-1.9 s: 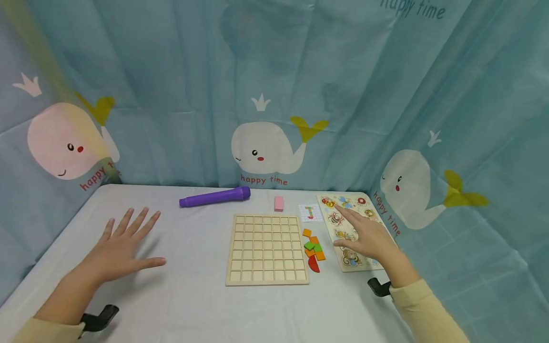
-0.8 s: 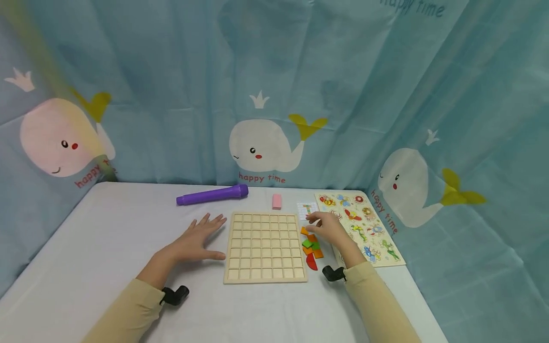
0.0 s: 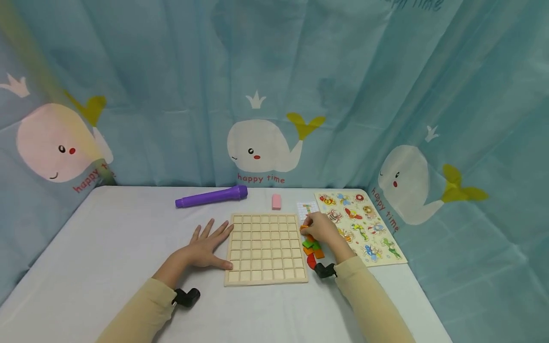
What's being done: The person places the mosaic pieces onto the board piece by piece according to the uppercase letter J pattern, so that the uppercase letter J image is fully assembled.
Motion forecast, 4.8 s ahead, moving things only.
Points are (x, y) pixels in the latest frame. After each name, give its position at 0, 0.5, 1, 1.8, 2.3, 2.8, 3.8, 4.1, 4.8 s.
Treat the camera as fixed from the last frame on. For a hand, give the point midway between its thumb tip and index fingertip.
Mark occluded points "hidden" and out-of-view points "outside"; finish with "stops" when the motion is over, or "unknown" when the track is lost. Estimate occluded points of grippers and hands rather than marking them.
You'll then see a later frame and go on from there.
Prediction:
orange square tile: (305, 228) (281, 221) (261, 223) (256, 227) stops
right hand: (298, 231) (276, 222) (255, 222) (249, 224) (261, 218) (278, 218) (306, 235) (306, 240) (308, 239)

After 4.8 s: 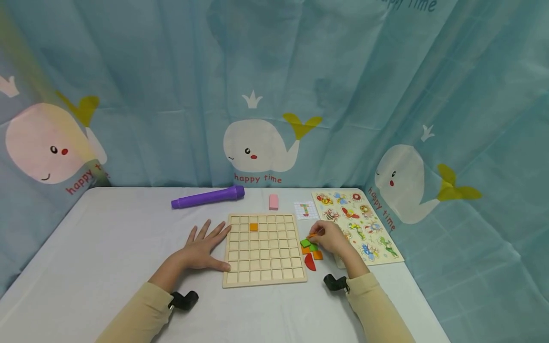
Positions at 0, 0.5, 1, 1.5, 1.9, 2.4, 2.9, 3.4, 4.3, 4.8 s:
orange square tile: (311, 236) (297, 223) (280, 221) (272, 225) stops
green square tile: (305, 243) (305, 243) (305, 243) (305, 243) (305, 243) (305, 243) (305, 243) (305, 243) (306, 239) (297, 227)
right hand: (305, 239) (291, 226) (275, 221) (266, 223) (266, 227) (275, 222) (289, 229) (298, 240) (301, 241) (291, 229)

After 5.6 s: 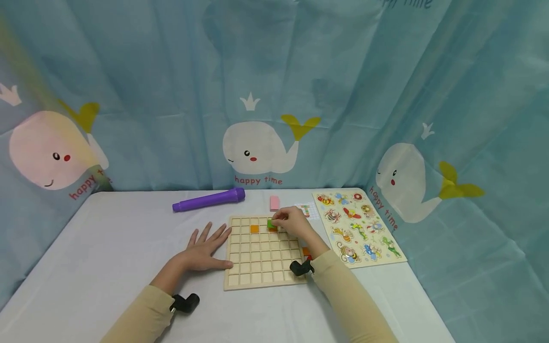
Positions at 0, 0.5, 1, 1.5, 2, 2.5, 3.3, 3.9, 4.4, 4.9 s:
orange square tile: (306, 251) (306, 251) (306, 251) (306, 251) (306, 251) (306, 251) (308, 245) (293, 233) (276, 231) (266, 235)
right hand: (266, 223) (259, 225) (257, 225) (267, 220) (283, 227) (296, 243) (300, 248) (287, 234) (270, 232) (262, 234)

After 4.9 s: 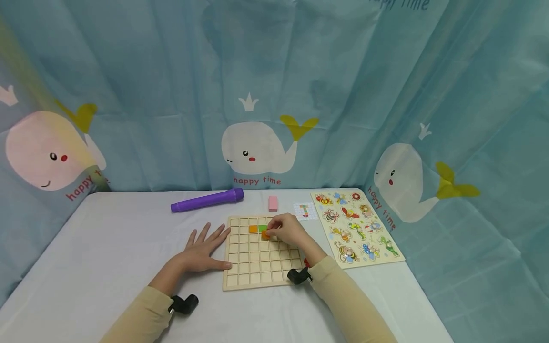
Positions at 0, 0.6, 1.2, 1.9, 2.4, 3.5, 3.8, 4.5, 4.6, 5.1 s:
green square tile: (315, 249) (315, 249) (315, 249) (315, 249) (315, 249) (306, 233) (293, 231) (268, 243) (267, 244) (264, 246)
right hand: (261, 234) (258, 236) (267, 233) (290, 236) (305, 246) (300, 237) (287, 233) (263, 242) (262, 243) (258, 246)

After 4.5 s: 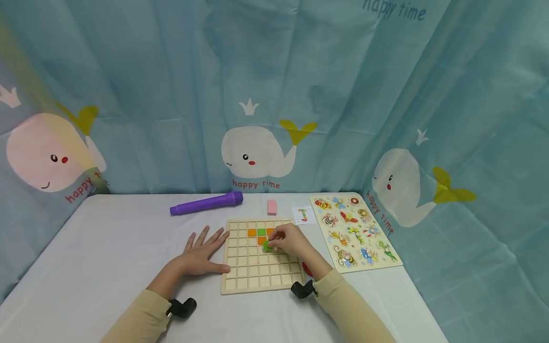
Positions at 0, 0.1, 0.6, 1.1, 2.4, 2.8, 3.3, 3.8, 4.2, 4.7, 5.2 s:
orange square tile: (316, 260) (316, 260) (316, 260) hidden (315, 259) (315, 258) (305, 247) (288, 246) (274, 252) (265, 257) (264, 259)
right hand: (262, 245) (261, 246) (257, 249) (263, 245) (308, 259) (308, 262) (301, 253) (281, 246) (268, 253) (260, 257) (258, 259)

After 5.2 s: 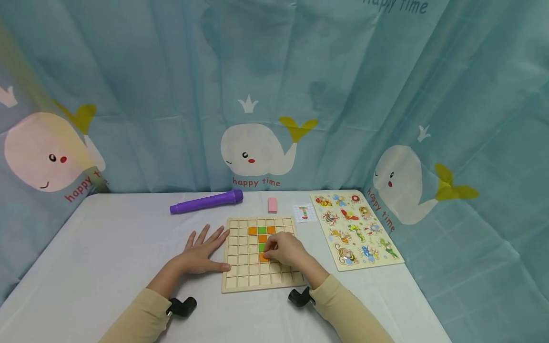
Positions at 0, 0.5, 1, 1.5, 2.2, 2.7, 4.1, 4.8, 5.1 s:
red quarter-circle tile: (307, 261) (307, 261) (307, 261) (307, 261) (308, 260) (309, 241) (266, 267) stops
right hand: (258, 258) (269, 253) (289, 254) (299, 261) (301, 263) (298, 246) (260, 265) (259, 266) (264, 263)

